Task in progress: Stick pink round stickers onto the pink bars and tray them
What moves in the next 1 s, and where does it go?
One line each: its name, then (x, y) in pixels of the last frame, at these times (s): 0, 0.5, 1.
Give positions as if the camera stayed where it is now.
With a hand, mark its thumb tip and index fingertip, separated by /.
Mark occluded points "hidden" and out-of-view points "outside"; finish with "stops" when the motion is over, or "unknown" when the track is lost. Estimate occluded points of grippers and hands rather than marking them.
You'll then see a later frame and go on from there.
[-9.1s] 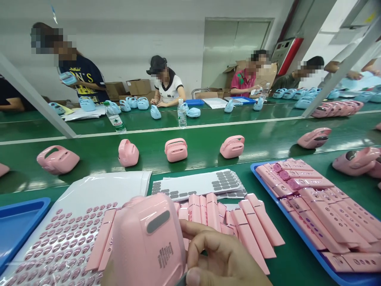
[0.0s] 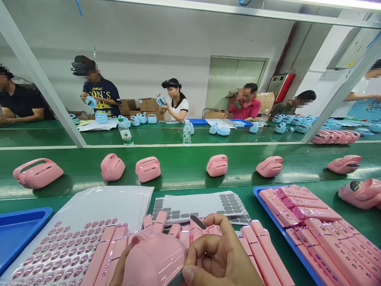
pink speaker with handle: hidden (158, 256) (150, 265)
grey oval adhesive pad: (176, 279) (173, 265) (167, 232)
grey oval adhesive pad: (198, 222) (197, 209) hidden
right hand: (184, 277)/(203, 227) (184, 255)/(201, 217) unknown

